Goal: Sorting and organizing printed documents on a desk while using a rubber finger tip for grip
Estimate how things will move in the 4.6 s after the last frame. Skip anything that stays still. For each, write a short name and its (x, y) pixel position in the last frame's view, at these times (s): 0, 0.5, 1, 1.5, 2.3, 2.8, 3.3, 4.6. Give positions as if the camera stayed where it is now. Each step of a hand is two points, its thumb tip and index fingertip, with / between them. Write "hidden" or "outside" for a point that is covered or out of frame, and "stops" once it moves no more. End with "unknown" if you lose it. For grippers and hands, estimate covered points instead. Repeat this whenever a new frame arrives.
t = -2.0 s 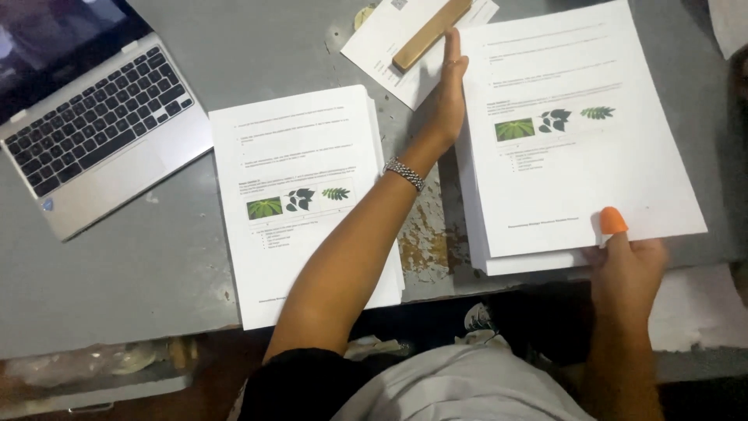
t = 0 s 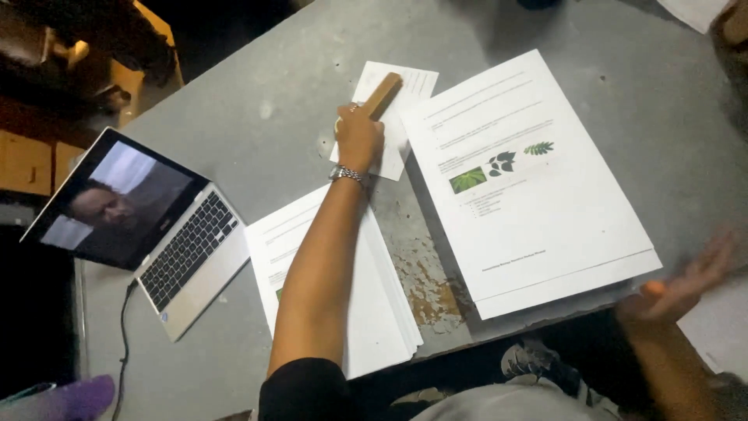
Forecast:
wooden stick: (376, 101) (351, 108) (306, 106) (496, 374) (439, 399) outside hidden outside
small white paper form: (389, 117) (372, 120) (321, 97) (575, 295) outside (676, 368) stops
left hand: (374, 122)/(358, 107) (366, 138)/(335, 135) (311, 134)/(306, 137) (473, 371)/(485, 355) (458, 410)/(458, 387) outside (420, 396)/(424, 341) (460, 342)/(446, 277)
right hand: (632, 286)/(716, 253) (644, 283)/(730, 245) (699, 292)/outside (618, 364)/(622, 334) outside outside unknown

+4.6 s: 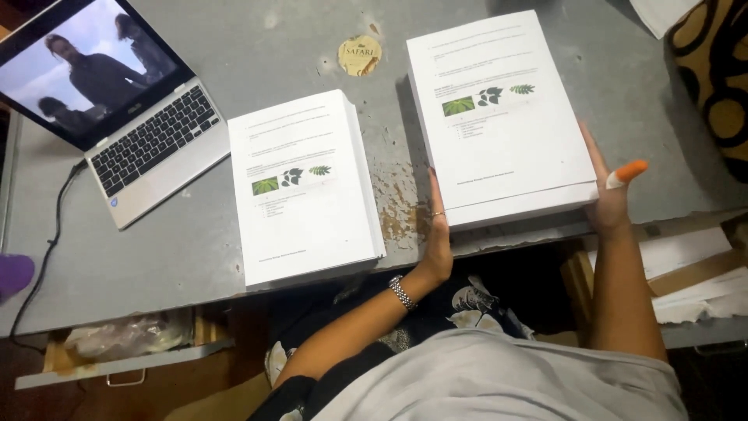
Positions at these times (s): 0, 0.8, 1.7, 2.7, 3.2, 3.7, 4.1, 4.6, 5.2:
batch of printed sheets: (298, 185) (298, 185) (309, 186) stops
left hand: (436, 220)/(430, 177) (364, 230)/(371, 200) (348, 281)/(315, 226) (324, 257)/(312, 226) (324, 261)/(310, 226) (327, 263)/(312, 226) (315, 263)/(309, 225) (321, 260)/(308, 225) (311, 255)/(308, 226)

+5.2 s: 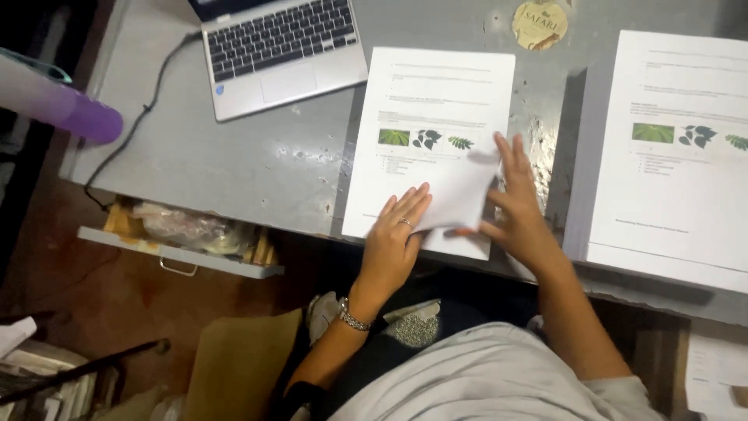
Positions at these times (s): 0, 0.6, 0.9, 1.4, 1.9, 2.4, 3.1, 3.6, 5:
batch of printed sheets: (428, 145) (427, 145) (427, 145) (427, 144) (413, 136) (417, 274) (408, 163) (413, 178) (735, 144)
left hand: (422, 225)/(432, 194) (425, 219)/(431, 194) (433, 227)/(432, 193) (415, 232)/(430, 197) (426, 231)/(424, 189) (299, 260)/(275, 229) (323, 200)/(304, 191) (326, 201)/(308, 189) (593, 94)/(597, 75)
right hand: (457, 231)/(465, 197) (467, 246)/(469, 211) (455, 225)/(468, 201) (513, 196)/(484, 172) (424, 216)/(419, 208) (543, 264)/(511, 245) (515, 200)/(510, 186) (508, 201)/(507, 190) (743, 248)/(729, 274)

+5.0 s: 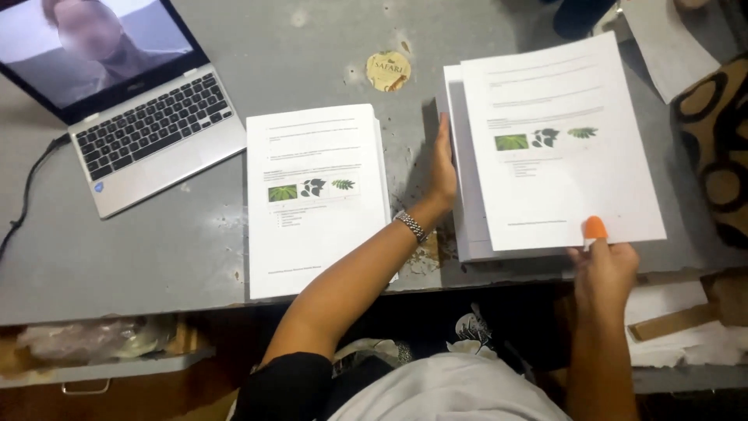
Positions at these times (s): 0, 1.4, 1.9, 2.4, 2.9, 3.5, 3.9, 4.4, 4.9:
batch of printed sheets: (556, 145) (535, 155) (536, 156) (534, 155) (527, 160) stops
left hand: (440, 131)/(442, 112) (453, 130)/(441, 117) (457, 132)/(443, 117) (458, 132)/(444, 117) (427, 114)/(422, 103) (356, 283)/(336, 243) (362, 298)/(330, 243) (364, 305)/(328, 239) (321, 282)/(323, 241)
right hand: (593, 224)/(591, 248) (568, 226)/(585, 261) (568, 229)/(589, 264) (573, 226)/(560, 243) (493, 319)/(486, 324) (394, 279)/(379, 250) (375, 284)/(363, 245) (386, 289)/(377, 248) (380, 281)/(381, 235)

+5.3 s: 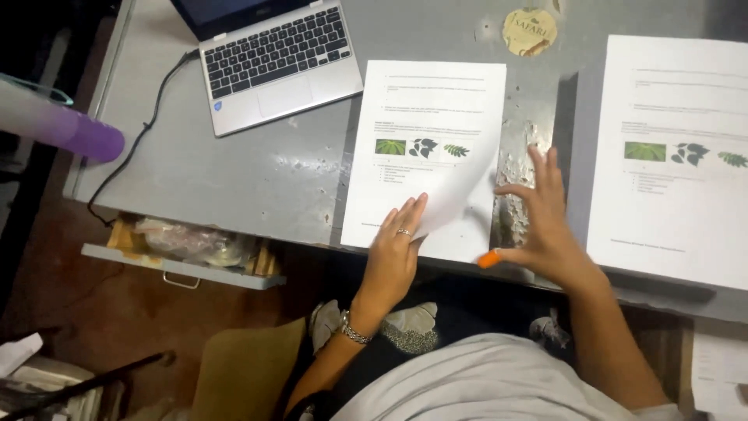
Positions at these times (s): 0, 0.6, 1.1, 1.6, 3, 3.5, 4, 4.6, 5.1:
batch of printed sheets: (423, 153) (424, 156) (423, 154) (426, 153) (423, 154) (423, 152) (423, 153) (416, 147) (366, 287)
left hand: (408, 238)/(423, 197) (439, 248)/(427, 196) (436, 244)/(428, 197) (444, 255)/(428, 196) (420, 235)/(427, 196) (420, 236)/(425, 196) (414, 234)/(425, 196) (422, 254)/(423, 200) (276, 295)/(169, 254)
right hand: (480, 259)/(494, 192) (456, 244)/(488, 166) (448, 243)/(491, 149) (457, 225)/(507, 141) (455, 240)/(521, 141) (475, 249)/(535, 148) (483, 220)/(555, 138) (423, 233)/(421, 211) (484, 288)/(453, 269)

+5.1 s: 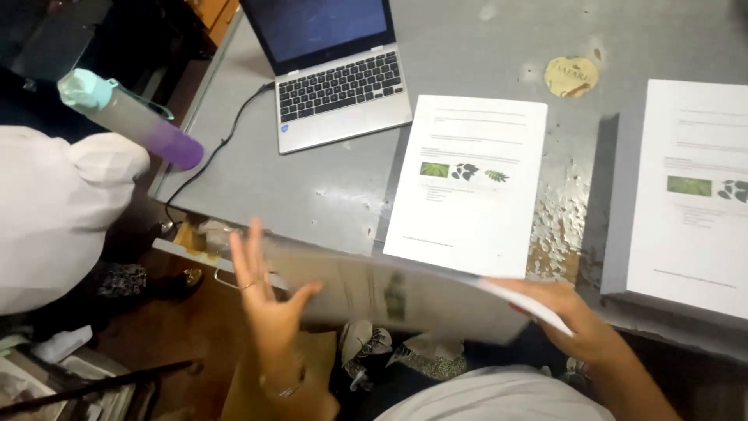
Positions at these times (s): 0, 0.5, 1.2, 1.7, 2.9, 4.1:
batch of printed sheets: (403, 295) (473, 214) (473, 218) (436, 247) outside (740, 175)
left hand: (325, 284)/(243, 235) (369, 243)/(366, 234) (385, 242)/(375, 236) (350, 243)/(327, 237) (627, 92)/(627, 79) (644, 100)/(629, 80)
right hand: (520, 303)/(490, 283) (557, 248)/(571, 236) (534, 243)/(560, 234) (559, 285)/(559, 259) outside outside

